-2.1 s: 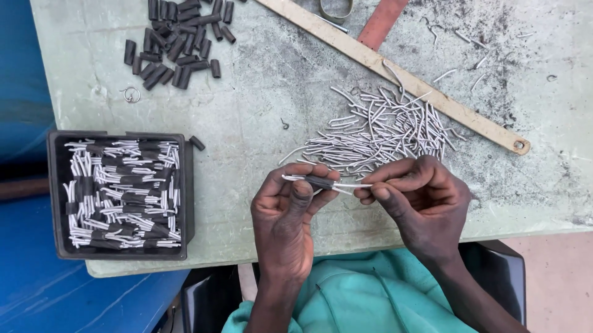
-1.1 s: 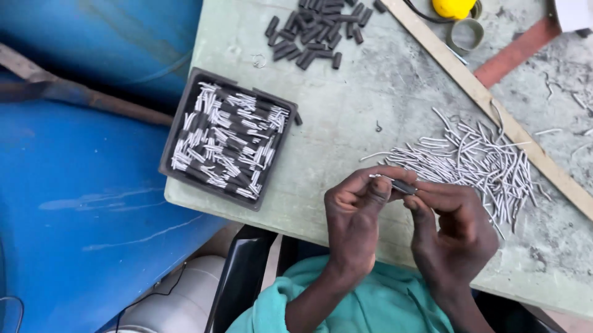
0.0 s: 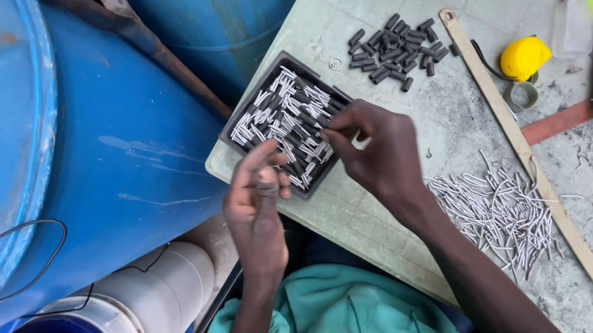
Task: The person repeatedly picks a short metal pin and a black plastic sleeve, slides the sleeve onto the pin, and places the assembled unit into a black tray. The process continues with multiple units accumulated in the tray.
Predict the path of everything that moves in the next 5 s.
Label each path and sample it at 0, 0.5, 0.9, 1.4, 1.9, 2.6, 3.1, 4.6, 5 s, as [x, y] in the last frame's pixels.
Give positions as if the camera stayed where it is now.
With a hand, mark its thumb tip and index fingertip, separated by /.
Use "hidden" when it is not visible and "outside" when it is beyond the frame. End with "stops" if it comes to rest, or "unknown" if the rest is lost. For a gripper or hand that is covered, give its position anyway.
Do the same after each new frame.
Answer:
bunch of short metal pins: hidden hidden hidden hidden hidden hidden [520, 201] [475, 189] [469, 183]
left hand: [271, 170]/[276, 145] [247, 170]/[253, 157] [258, 160]/[256, 146] [256, 160]/[252, 148] [344, 161]/[334, 144] [448, 196]/[458, 182] [518, 208]/[527, 183] [475, 175]/[483, 159] [466, 171]/[478, 157]
right hand: [321, 135]/[327, 134] [300, 128]/[294, 126] [301, 134]/[300, 126] [298, 131]/[293, 130] [442, 136]/[438, 124] [489, 212]/[493, 203] [529, 212]/[523, 213] [485, 199]/[487, 192] [480, 199]/[482, 194]

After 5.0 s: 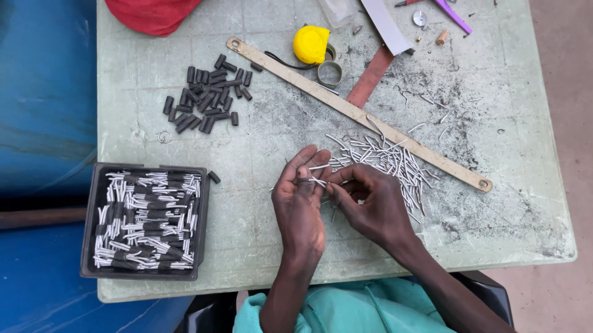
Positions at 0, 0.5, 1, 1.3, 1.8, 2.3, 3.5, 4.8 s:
black plastic sleeve: hidden hidden hidden hidden hidden hidden [260, 123] [340, 184]
black plastic sleeve: hidden hidden hidden hidden hidden hidden [318, 166] [304, 169]
bunch of short metal pins: [316, 178] [318, 176] [310, 182] [300, 183] [319, 180] [332, 182] [338, 182] [348, 183]
left hand: [307, 171]/[313, 151] [311, 170]/[314, 150] [298, 173]/[300, 157] [293, 175]/[295, 157] [313, 173]/[317, 166] [322, 169]/[330, 167] [317, 165]/[314, 158] [331, 180]/[330, 176]
right hand: [331, 186]/[330, 181] [339, 174]/[327, 174] [336, 196]/[333, 188] [328, 207]/[324, 202] [339, 178]/[332, 176] [344, 193]/[332, 178] [351, 190]/[344, 189] [357, 187]/[352, 183]

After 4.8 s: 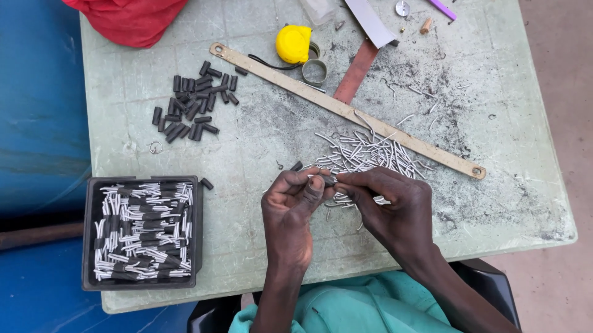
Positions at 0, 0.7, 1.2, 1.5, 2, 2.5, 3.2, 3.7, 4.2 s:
black plastic sleeve: [327, 180] [311, 197] [298, 195] [289, 197] [283, 198] [296, 194] [299, 212] [311, 216] [312, 215]
bunch of short metal pins: [335, 179] [307, 196] [294, 195] [293, 198] [288, 198] [298, 194] [296, 211] [302, 211] [306, 214]
left hand: [318, 177]/[318, 173] [306, 197]/[301, 196] [290, 195]/[290, 193] [282, 199]/[281, 195] [277, 200]/[277, 194] [286, 192]/[288, 187] [294, 210]/[291, 208] [310, 215]/[308, 208] [303, 213]/[306, 206]
right hand: [343, 182]/[337, 179] [329, 205]/[325, 208] [327, 208]/[324, 216] [326, 147]/[330, 143] [328, 133]/[331, 132] [326, 187]/[326, 187] [316, 225]/[334, 221] [313, 236]/[331, 225] [323, 220]/[322, 216]

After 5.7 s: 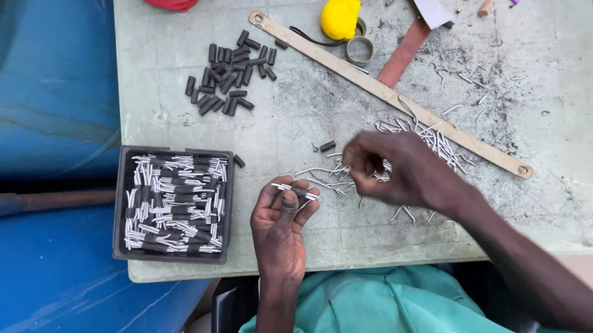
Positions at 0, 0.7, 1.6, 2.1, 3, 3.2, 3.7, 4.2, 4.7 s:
black plastic sleeve: [298, 191] [326, 192] [347, 195] [346, 202] [348, 205] [332, 209] [319, 217] [207, 238] hidden
bunch of short metal pins: [296, 191] [321, 190] [338, 193] [341, 200] [336, 203] [319, 206] [308, 217] hidden hidden
left hand: [290, 192]/[290, 182] [320, 189]/[321, 183] [340, 191]/[342, 186] [339, 198]/[340, 189] [344, 203]/[344, 197] [326, 209]/[324, 201] [314, 217]/[313, 212] [311, 222]/[307, 211] [314, 224]/[318, 215]
right hand: [359, 176]/[355, 175] [347, 202]/[378, 216] [362, 201]/[399, 222] [370, 212]/[370, 208] [357, 210]/[357, 197] [342, 218]/[338, 203] [324, 226]/[327, 216] [213, 238]/[210, 233] [227, 211]/[207, 236]

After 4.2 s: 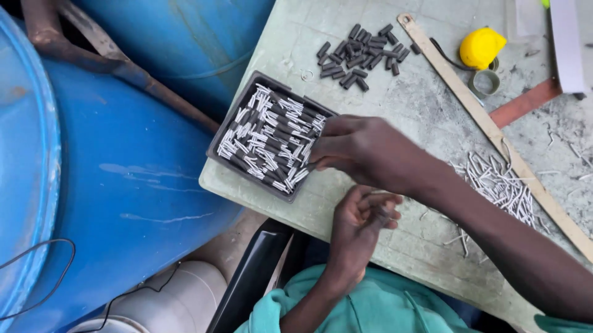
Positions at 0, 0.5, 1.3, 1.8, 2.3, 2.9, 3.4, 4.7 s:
black plastic sleeve: [418, 150] [418, 150] [418, 150] [423, 139] [456, 158] [440, 173] [440, 171] [432, 173]
short metal pin: hidden hidden hidden hidden hidden hidden [519, 213] [434, 171]
left hand: [392, 201]/[388, 192] [393, 204]/[396, 200] [398, 153]/[399, 139] [431, 147]/[427, 137] [471, 163]/[467, 162] [451, 177]/[450, 174] [454, 174]/[449, 174] [439, 170]/[437, 166]
right hand: [317, 169]/[313, 165] [321, 159]/[296, 171] [479, 172]/[473, 160] [536, 214]/[545, 199] [533, 199]/[535, 187] [563, 208]/[560, 196] [514, 217]/[521, 206] [509, 192]/[510, 188]

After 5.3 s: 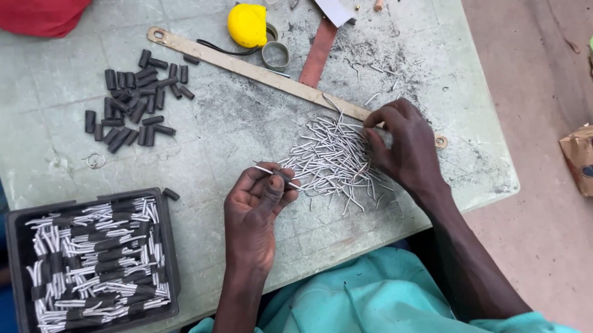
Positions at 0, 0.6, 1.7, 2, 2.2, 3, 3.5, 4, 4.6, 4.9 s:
black plastic sleeve: [281, 177] [290, 177] [295, 182] [287, 182] [284, 181] [287, 178] [296, 187] [287, 183] [299, 186] [300, 191]
short metal pin: [278, 177] [284, 174] [292, 181] [282, 181] [280, 182] [283, 177] [289, 180] [280, 179] [290, 178] [295, 183]
short metal pin: hidden [314, 192] [289, 175] [278, 174] [275, 175] [279, 171] [290, 178] [279, 177] [290, 176] [296, 182]
short metal pin: hidden hidden [342, 118] [354, 126] [359, 171] [302, 187] hidden hidden hidden hidden
short metal pin: hidden hidden hidden hidden hidden hidden [347, 111] [371, 120] [289, 143] [280, 167]
left hand: [278, 174]/[277, 167] [284, 176]/[285, 167] [293, 179]/[292, 168] [282, 177]/[282, 167] [282, 179]/[282, 171] [284, 175]/[284, 164] [296, 183]/[296, 170] [285, 180]/[268, 148] [297, 185]/[298, 171] [298, 188]/[300, 178]
right hand: [365, 132]/[368, 128] [336, 193]/[330, 193] [352, 111]/[345, 104] [367, 117]/[362, 118] [365, 153]/[362, 159] [310, 196]/[310, 189] [353, 112]/[353, 105] [362, 93]/[363, 102] [288, 155]/[289, 158] [274, 164]/[276, 167]

